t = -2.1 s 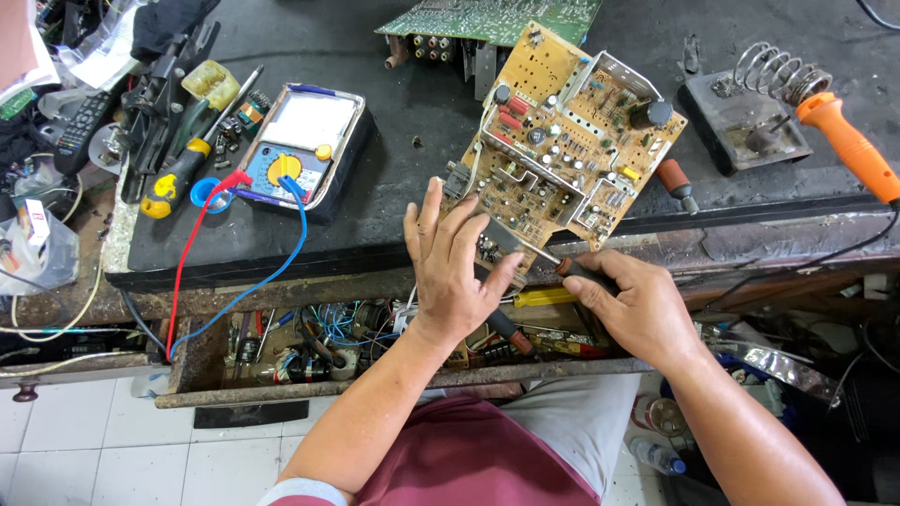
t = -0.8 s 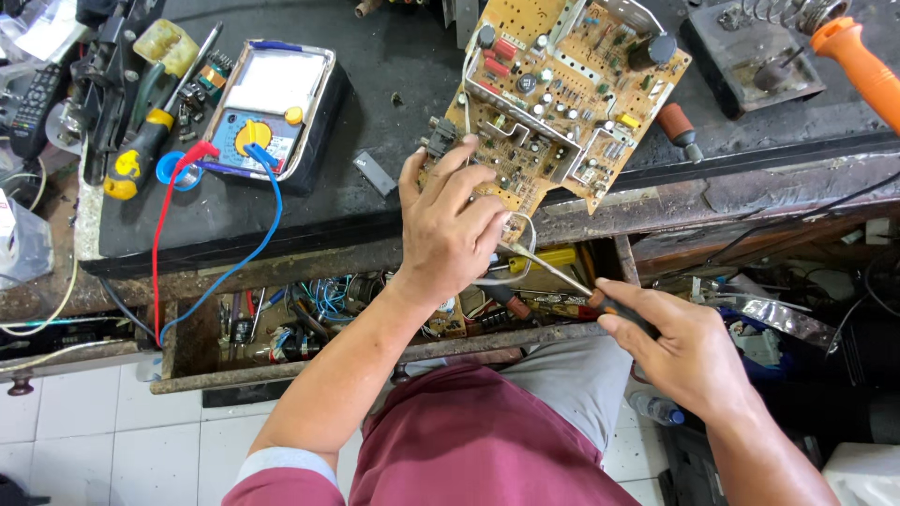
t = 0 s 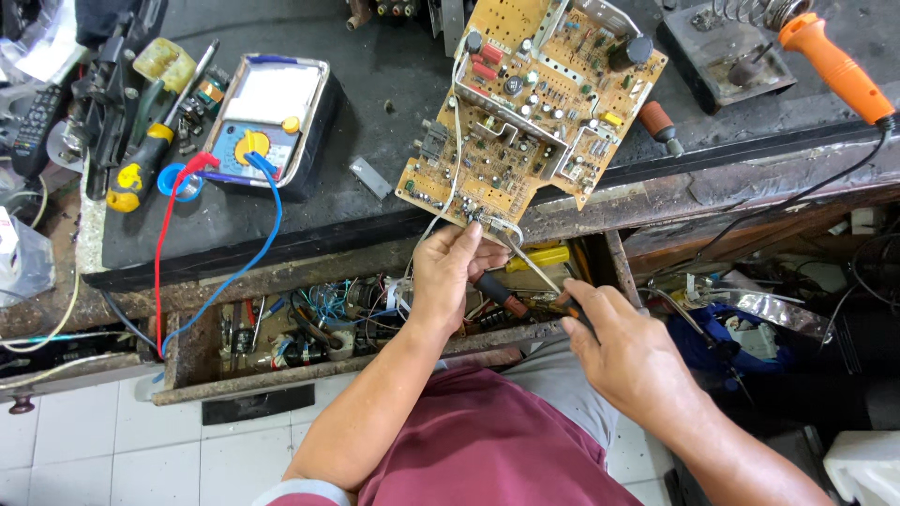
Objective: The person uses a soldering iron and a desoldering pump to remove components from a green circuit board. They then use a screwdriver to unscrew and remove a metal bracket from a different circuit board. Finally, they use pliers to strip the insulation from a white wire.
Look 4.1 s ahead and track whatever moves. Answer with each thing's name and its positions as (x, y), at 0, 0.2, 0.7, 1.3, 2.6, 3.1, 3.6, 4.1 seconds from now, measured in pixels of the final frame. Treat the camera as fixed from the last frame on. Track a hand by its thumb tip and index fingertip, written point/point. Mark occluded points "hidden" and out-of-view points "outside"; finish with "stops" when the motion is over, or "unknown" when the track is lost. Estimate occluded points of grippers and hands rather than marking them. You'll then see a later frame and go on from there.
black-handled screwdriver: (565, 298) (566, 300) (562, 302) (556, 302) (565, 275) (566, 273) (563, 273) (560, 267)
right hand: (567, 326)/(570, 284) (567, 327)/(568, 284) (563, 324)/(561, 283) (556, 323)/(553, 283) (570, 293)/(563, 262) stops

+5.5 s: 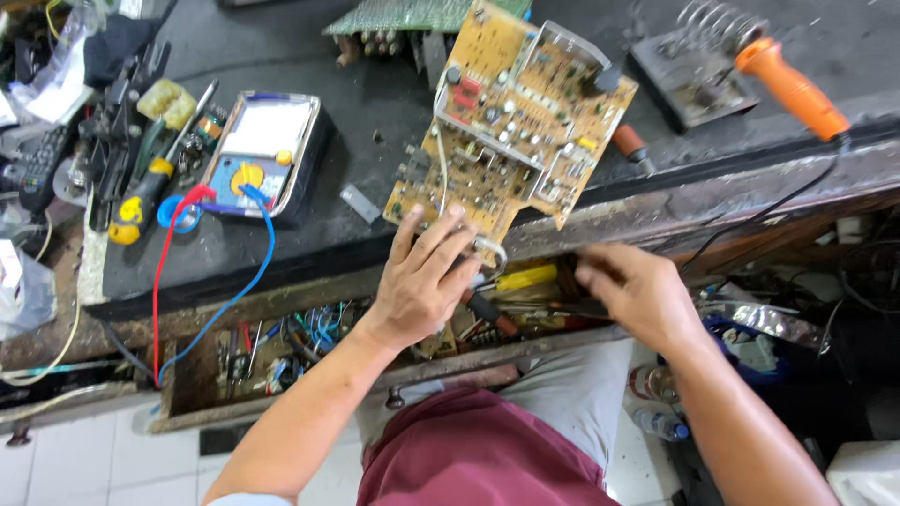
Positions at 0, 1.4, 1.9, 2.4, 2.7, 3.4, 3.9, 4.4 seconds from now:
large green and tan circuit board: (512, 129) (534, 94) (495, 116) (506, 121) stops
orange soldering iron: (785, 82) (785, 82) (785, 82) (804, 81) (825, 117) (539, 242) (541, 236) (549, 224)
left hand: (479, 260)/(477, 261) (413, 177)/(424, 166) (425, 227)/(425, 224) (444, 241)/(455, 234) stops
right hand: (580, 274)/(582, 247) (469, 132)/(478, 76) (808, 106)/(783, 102) (843, 87)/(852, 96) (875, 167)/(841, 106) (554, 245)/(579, 228) (560, 229)/(583, 217) (569, 211)/(589, 208)

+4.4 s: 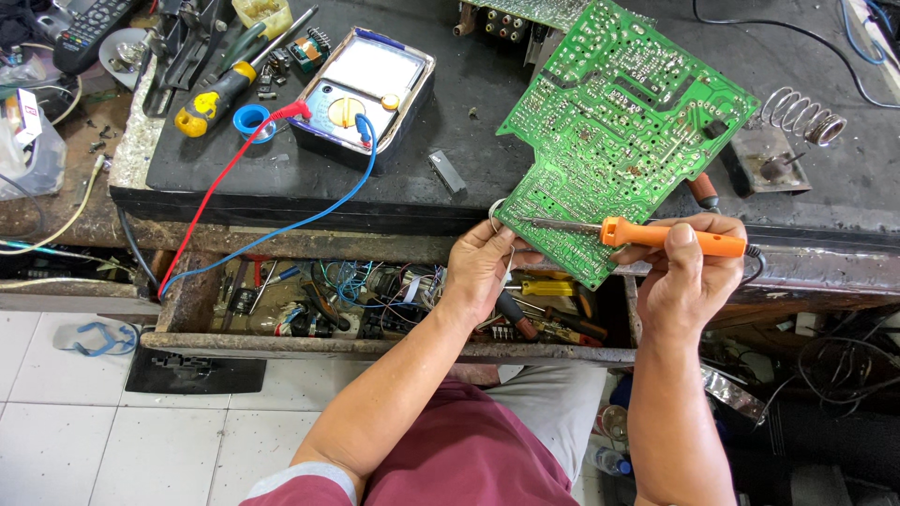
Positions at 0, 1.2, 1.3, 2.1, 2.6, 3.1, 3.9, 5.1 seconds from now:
orange soldering iron: (650, 236) (649, 238) (649, 238) (653, 241) (648, 243) (648, 242) outside (862, 157)
left hand: (513, 230)/(523, 222) (515, 231)/(523, 226) (516, 233)/(522, 226) (515, 234)/(523, 231) (517, 234)/(525, 229) (517, 237)/(523, 231) (505, 258)/(494, 255) (456, 252)/(447, 245)
right hand: (681, 229)/(686, 233) (677, 242)/(691, 223) (675, 242)/(690, 225) (680, 242)/(693, 225) (676, 242)/(693, 225) (676, 238)/(687, 223) outside (710, 212)/(719, 216)

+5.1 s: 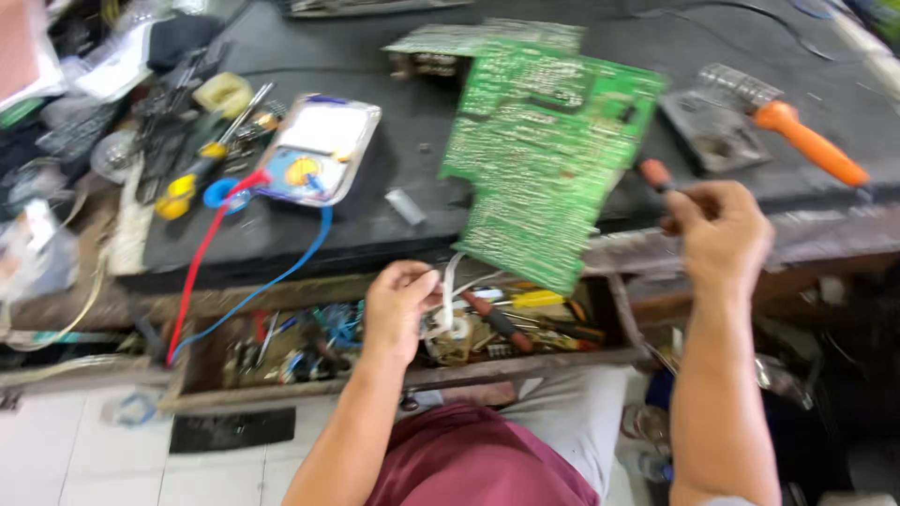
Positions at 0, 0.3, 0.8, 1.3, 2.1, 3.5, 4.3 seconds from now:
gray rectangular chip: (405, 207) (405, 207) (405, 207) (390, 199) (411, 255) (411, 278) hidden
left hand: (435, 278)/(425, 272) (406, 246)/(403, 244) (392, 197)/(392, 194) (361, 226)/(367, 220) (409, 258)/(408, 260) (372, 249)/(379, 240) (407, 256)/(414, 253)
right hand: (674, 195)/(684, 198) (656, 204)/(675, 195) (488, 227)/(479, 219) (399, 216)/(402, 197) (408, 284)/(404, 239) (436, 288)/(424, 274) (446, 269)/(445, 247)

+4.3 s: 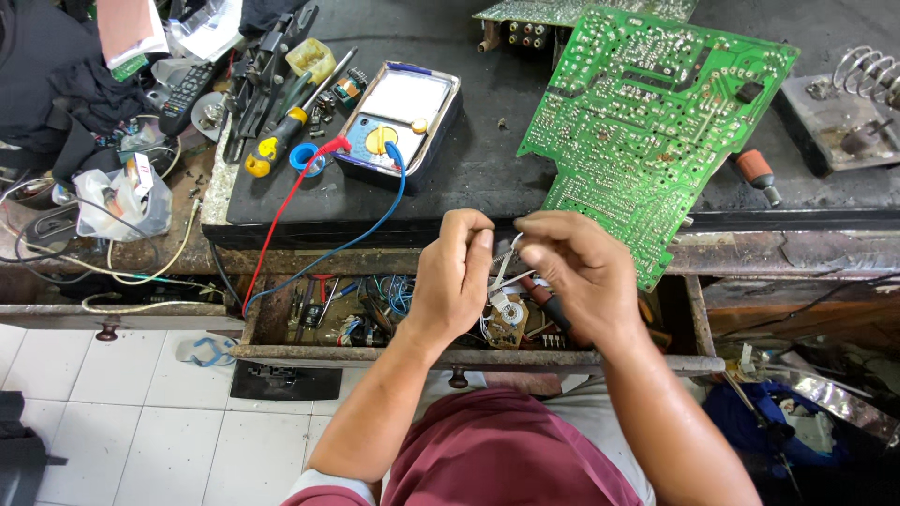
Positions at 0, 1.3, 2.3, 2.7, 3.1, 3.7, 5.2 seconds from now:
gray rectangular chip: hidden (493, 258) (492, 263) (499, 263) (507, 264) (495, 267) (518, 291)
left hand: (483, 235)/(490, 232) (474, 254)/(482, 241) (480, 245)/(493, 241) (472, 263)/(489, 253) (490, 268)/(498, 258) (482, 262)/(492, 253) (514, 289)/(517, 280)
right hand: (524, 251)/(524, 229) (499, 275)/(500, 273) (501, 269)/(511, 254) (516, 268)/(514, 252) (520, 265)/(525, 248) (505, 274)/(506, 258) (520, 294)/(527, 277)

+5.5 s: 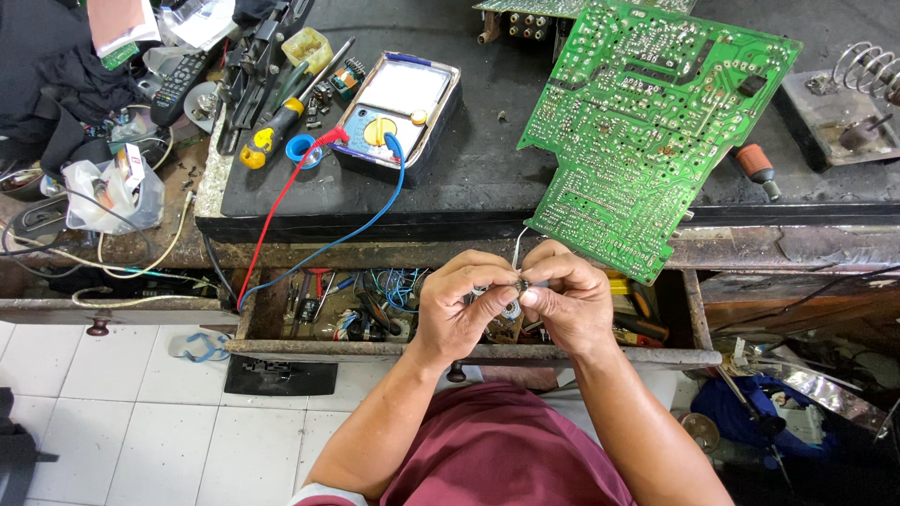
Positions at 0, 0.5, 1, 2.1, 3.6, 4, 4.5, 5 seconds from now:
gray rectangular chip: (519, 285) (513, 285) (515, 286) (517, 289) hidden (457, 166) stops
left hand: (516, 287)/(517, 279) (514, 284)/(510, 281) (510, 289)/(517, 273) (515, 287)/(518, 282) (437, 233)/(439, 230) (380, 253)/(390, 255) (256, 66)/(259, 83) (212, 9)/(233, 15)
right hand: (520, 293)/(526, 276) (522, 286)/(518, 278) (524, 284)/(521, 287) (515, 289)/(520, 281) (472, 173)/(436, 123) (551, 327)/(573, 340) (520, 273)/(507, 265) (579, 296)/(559, 292)

